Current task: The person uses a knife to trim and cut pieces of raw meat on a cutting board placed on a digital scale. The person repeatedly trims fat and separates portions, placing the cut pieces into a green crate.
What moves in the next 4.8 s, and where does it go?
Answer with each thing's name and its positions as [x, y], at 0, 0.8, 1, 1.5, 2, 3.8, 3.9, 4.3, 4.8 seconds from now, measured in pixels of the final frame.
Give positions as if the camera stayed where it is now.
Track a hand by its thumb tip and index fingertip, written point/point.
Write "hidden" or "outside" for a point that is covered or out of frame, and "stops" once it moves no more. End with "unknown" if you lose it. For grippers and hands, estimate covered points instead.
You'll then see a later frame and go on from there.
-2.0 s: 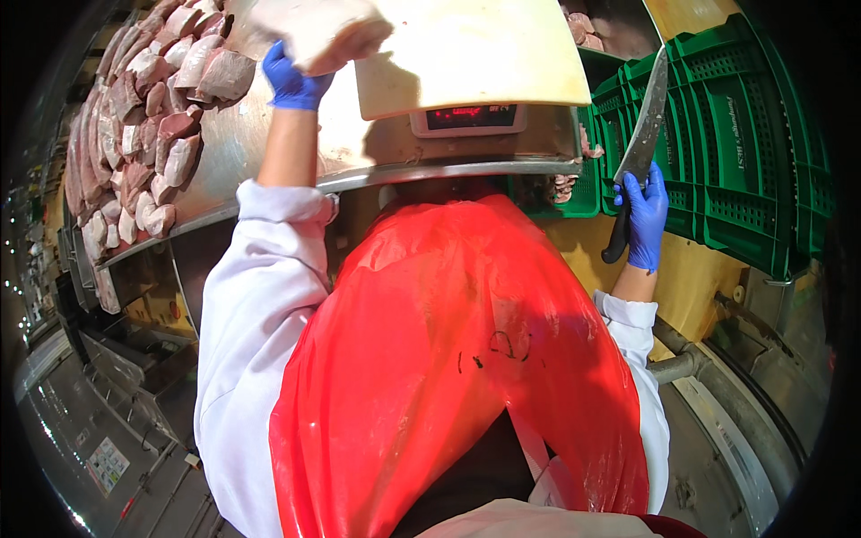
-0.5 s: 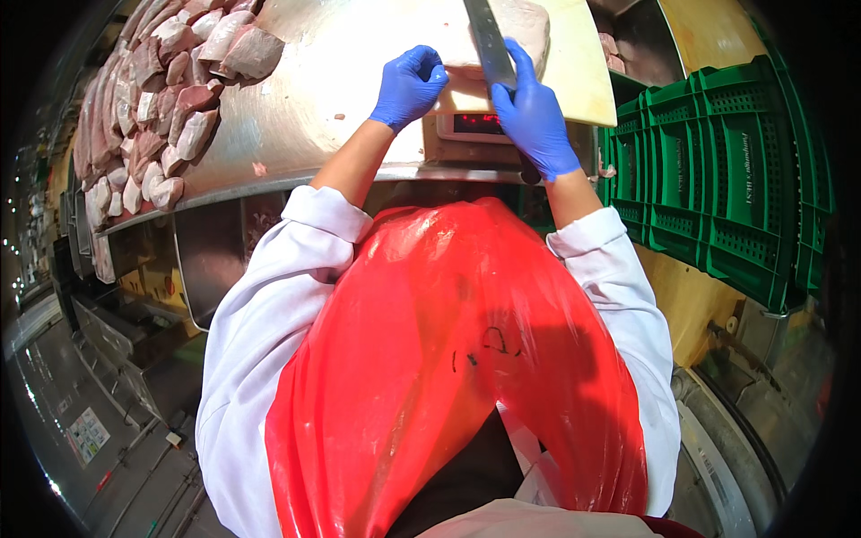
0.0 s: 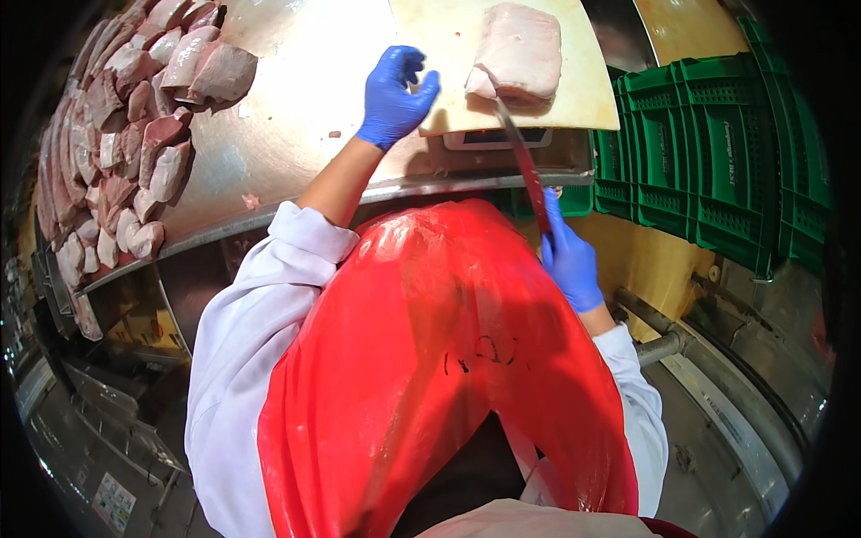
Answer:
large black-handled knife: [534, 192] [506, 131] [500, 115] [588, 178] [551, 70] [606, 114] [606, 109] [486, 53] [583, 165]
large fat-covered pork slab: [518, 54] [518, 54] [518, 54] [518, 54] [503, 44] [515, 42] stops
small pork trimming: hidden [475, 80] [478, 78] [444, 78] [446, 16] hidden hidden hidden hidden
left hand: [434, 73]/[422, 60] [463, 95]/[463, 85] [464, 94]/[464, 87] [427, 81]/[427, 70] [450, 13]/[467, 10] [441, 111]/[444, 99] [440, 111]/[443, 99] [454, 117]/[448, 98] [483, 68]/[455, 67]
right hand: [551, 236]/[551, 188] [523, 185]/[520, 120] [518, 161]/[511, 96] [630, 230]/[608, 178] [538, 73]/[550, 61] [641, 129]/[611, 103] [633, 128]/[609, 98] [513, 97]/[500, 48] [595, 196]/[596, 150]

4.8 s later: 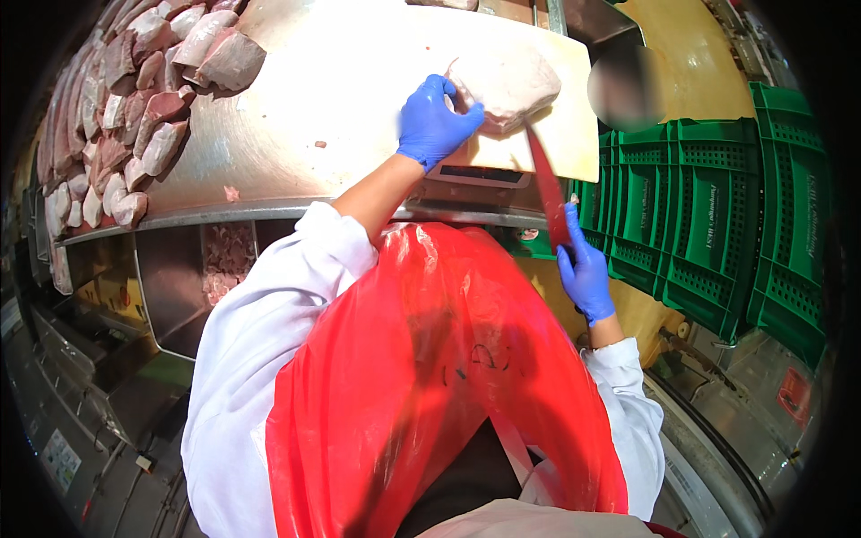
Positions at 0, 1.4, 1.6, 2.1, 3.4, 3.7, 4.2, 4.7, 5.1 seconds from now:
large black-handled knife: [554, 215] [482, 68] [455, 78] [552, 212] [535, 128] [487, 90] [459, 223] [502, 61] [446, 137]
thin strip of pork: hidden [454, 87] [448, 92] [432, 104] hidden hidden hidden hidden hidden
left hand: [474, 105]/[448, 100] [449, 90]/[437, 85] [447, 92]/[437, 84] [418, 93]/[410, 88] outside [376, 4]/outside [459, 50]/[451, 34] [457, 75]/[451, 71] [450, 78]/[441, 73]
right hand: [562, 247]/[570, 202] [481, 89]/[500, 48] [463, 103]/[470, 61] [585, 264]/[566, 217] [526, 153]/[552, 118] [482, 111]/[511, 66] [454, 265]/[481, 217] [491, 72]/[528, 47] [439, 180]/[470, 129]

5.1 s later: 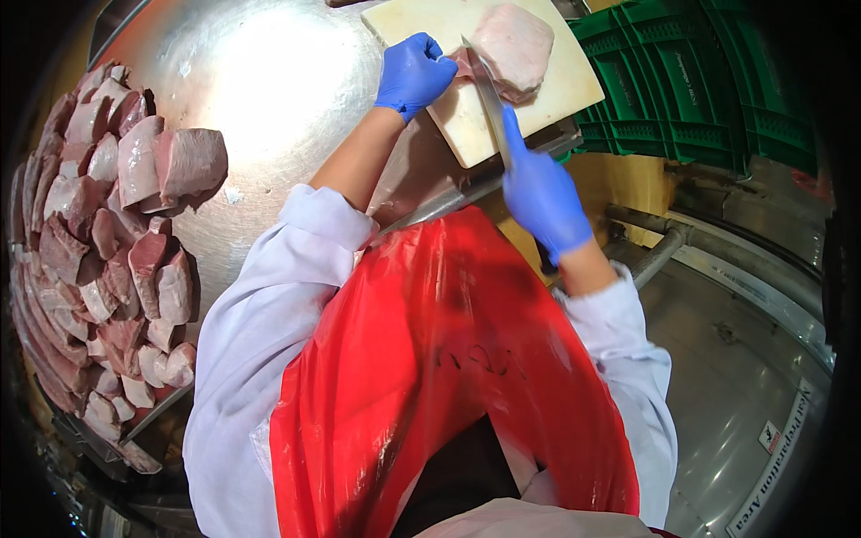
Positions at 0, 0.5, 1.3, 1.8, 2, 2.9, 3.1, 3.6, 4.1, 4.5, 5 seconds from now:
large black-handled knife: [498, 124] [486, 39] [472, 52] [492, 99] [499, 98] [522, 77] [506, 90] [582, 49] [511, 85] [531, 74] [590, 63]
left hand: [451, 63]/[434, 61] [454, 58]/[446, 55] [450, 57]/[438, 57] [439, 60]/[434, 57] [434, 59]/[428, 58] [284, 93]/[273, 87] [285, 198]/[263, 188] [533, 111]/[533, 99] [511, 115]/[512, 116] [514, 117]/[515, 119] [519, 117]/[522, 110]
right hand: [515, 165]/[513, 108] [474, 39]/[497, 17] [460, 64]/[491, 35] [517, 149]/[504, 93] [538, 155]/[512, 102] [555, 98]/[547, 76] [546, 84]/[526, 81] [600, 62]/[589, 44] [549, 72]/[530, 74] [569, 56]/[541, 65] [620, 63]/[598, 55]

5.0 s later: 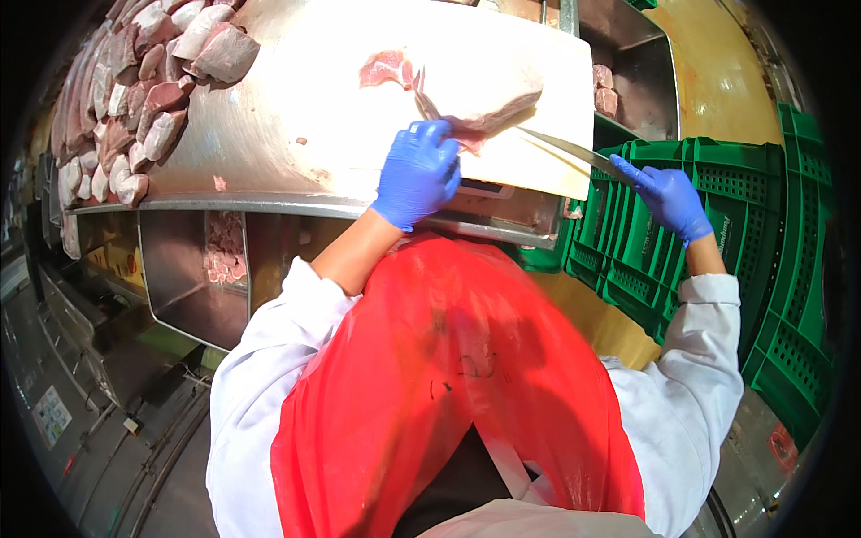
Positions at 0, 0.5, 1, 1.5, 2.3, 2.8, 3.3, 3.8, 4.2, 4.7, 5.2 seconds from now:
large black-handled knife: [600, 161] [592, 209] [634, 264] [642, 268] [536, 63] [489, 150] [547, 166] [488, 153] [546, 191] [513, 194] [483, 101]
large fat-covered pork slab: [479, 87] [479, 87] [479, 87] [479, 87] [493, 104] [501, 109] stops
pink pork scrap: hidden hidden hidden hidden hidden hidden hidden [447, 129] [441, 125] [430, 114] [410, 114]
left hand: [454, 160]/[458, 153] [394, 72]/[391, 60] [391, 50]/[382, 56] [571, 57]/[567, 41] [429, 144]/[427, 133] [389, 87]/[386, 84] [449, 124]/[449, 111] [432, 129]/[432, 122] [436, 130]/[431, 118] [408, 119]/[405, 112] [387, 84]/[384, 59]
right hand: [641, 183]/[612, 154] [579, 244]/[609, 211] [609, 280]/[649, 267] [613, 272]/[638, 258] [521, 73]/[530, 42] [525, 212]/[504, 162] [542, 208]/[564, 160] [535, 222]/[505, 165] [558, 244]/[554, 193] [551, 268]/[530, 211] [468, 140]/[504, 97]

